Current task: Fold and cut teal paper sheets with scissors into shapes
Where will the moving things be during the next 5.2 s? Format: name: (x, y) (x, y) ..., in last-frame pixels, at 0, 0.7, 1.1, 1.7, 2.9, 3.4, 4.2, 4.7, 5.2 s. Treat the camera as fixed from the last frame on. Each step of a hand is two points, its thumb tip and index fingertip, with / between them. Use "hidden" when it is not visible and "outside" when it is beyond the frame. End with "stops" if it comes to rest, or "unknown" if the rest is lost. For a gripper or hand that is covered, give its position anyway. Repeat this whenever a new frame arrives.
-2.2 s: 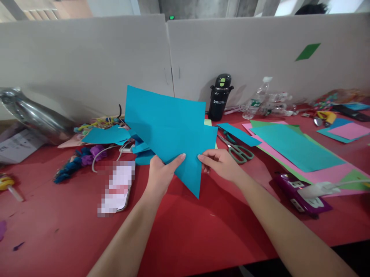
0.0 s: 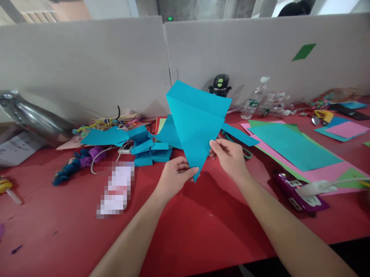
pointed teal paper sheet: (197, 122) (194, 148) (197, 151) (197, 153) (202, 154) (202, 155) (216, 186) (218, 188) (218, 189)
left hand: (201, 168)/(196, 168) (186, 156)/(184, 155) (195, 166)/(189, 159) (209, 188)/(193, 158) (198, 169)/(189, 142) (200, 169)/(186, 142) (180, 162)/(168, 149) (184, 173)/(186, 168) (178, 172)/(184, 171)
right hand: (210, 141)/(211, 153) (203, 150)/(207, 161) (206, 156)/(210, 165) (208, 163)/(214, 170) (215, 167)/(220, 173) (211, 164)/(219, 171) (219, 170)/(214, 166) (224, 173)/(223, 174) (232, 173)/(225, 170)

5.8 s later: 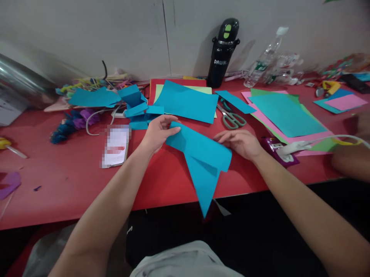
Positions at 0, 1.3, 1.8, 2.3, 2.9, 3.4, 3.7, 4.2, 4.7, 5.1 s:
pointed teal paper sheet: (202, 158) (218, 165) (219, 179) (208, 174) (210, 175) (210, 174) (210, 175) (209, 170) (205, 165) (207, 166)
left hand: (181, 130)/(178, 122) (196, 133)/(197, 132) (197, 132)/(201, 131) (196, 130)/(196, 129) (194, 128)/(197, 130) (194, 126)/(194, 130) (189, 121)/(193, 131) (191, 125)/(194, 128) (196, 129)/(196, 133) (197, 131)/(194, 139)

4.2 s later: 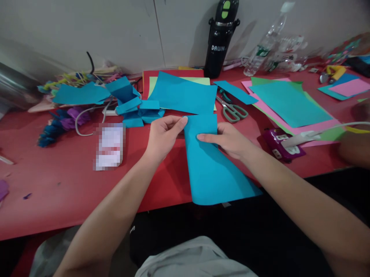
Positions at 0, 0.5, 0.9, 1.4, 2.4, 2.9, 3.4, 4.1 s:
pointed teal paper sheet: (212, 168) (207, 162) (208, 164) (207, 158) (193, 123) (193, 127) (198, 140) (198, 144)
left hand: (190, 119)/(192, 123) (196, 124)/(195, 128) (196, 126)/(193, 134) (196, 127)/(195, 133) (188, 122)/(185, 113) (187, 123)/(182, 112) (188, 120)/(185, 114) (189, 123)/(185, 117)
right hand: (199, 137)/(195, 132) (201, 131)/(198, 124) (202, 130)/(198, 123) (204, 128)/(200, 124) (200, 147)/(189, 148) (210, 119)/(204, 118) (198, 135)/(197, 122) (202, 132)/(201, 116)

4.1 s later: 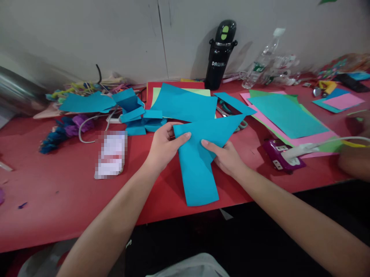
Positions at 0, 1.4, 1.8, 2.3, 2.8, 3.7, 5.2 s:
pointed teal paper sheet: (201, 154) (217, 143) (227, 135) (228, 138) (228, 144) (223, 128) (219, 147)
left hand: (192, 133)/(188, 127) (188, 135)/(184, 119) (186, 137)/(190, 124) (183, 137)/(186, 124) (179, 142)/(183, 129) (171, 130)/(170, 123) (178, 123)/(181, 127)
right hand: (204, 142)/(203, 126) (213, 138)/(214, 134) (220, 133)/(214, 126) (223, 140)/(214, 131) (234, 154)/(218, 133) unknown

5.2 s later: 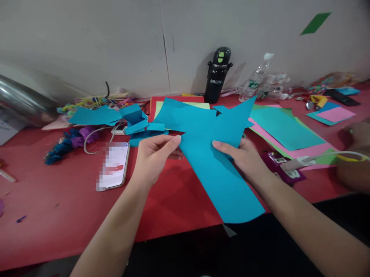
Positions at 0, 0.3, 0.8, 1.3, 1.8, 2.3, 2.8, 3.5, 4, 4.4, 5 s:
pointed teal paper sheet: (220, 160) (217, 158) (215, 156) (214, 155) (215, 153) (217, 149) (216, 144) (198, 130) (209, 176) stops
left hand: (181, 138)/(184, 141) (185, 138)/(186, 142) (191, 140)/(192, 148) (199, 144)/(198, 155) (201, 151)/(198, 158) (204, 155)/(200, 164) (198, 154)/(197, 160) (173, 145)/(171, 151) (180, 165)/(179, 171) (185, 155)/(187, 161) (181, 153)/(185, 158)
right hand: (215, 143)/(212, 136) (211, 145)/(209, 141) (211, 146)/(210, 146) (214, 144)/(212, 145) (216, 141)/(214, 142) (222, 139)/(219, 137) (225, 137)/(223, 136) (242, 126)/(234, 129) (230, 133)/(215, 139) (214, 155)/(214, 155) (204, 156)/(206, 164)

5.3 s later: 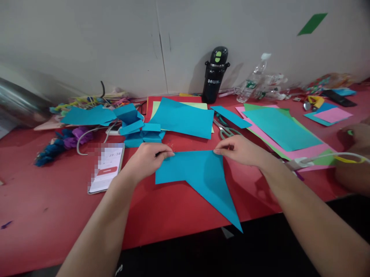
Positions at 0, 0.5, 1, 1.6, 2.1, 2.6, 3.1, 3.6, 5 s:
pointed teal paper sheet: (199, 174) (197, 171) (210, 186) (209, 178) (205, 172) (203, 169) (200, 168) (203, 165) (199, 140)
left hand: (170, 152)/(174, 155) (167, 150)/(170, 153) (188, 160)/(187, 164) (180, 158)/(181, 162) (168, 152)/(169, 156) (165, 151)/(166, 155) (164, 147)/(165, 153) (168, 149)/(169, 152) (156, 148)/(168, 132)
right hand: (213, 151)/(215, 157) (223, 139)/(218, 143) (197, 161)/(201, 166) (208, 156)/(218, 160) (218, 147)/(221, 152) (219, 145)/(217, 149) (214, 145)/(217, 151) (217, 142)/(214, 145) (217, 142)/(214, 136)

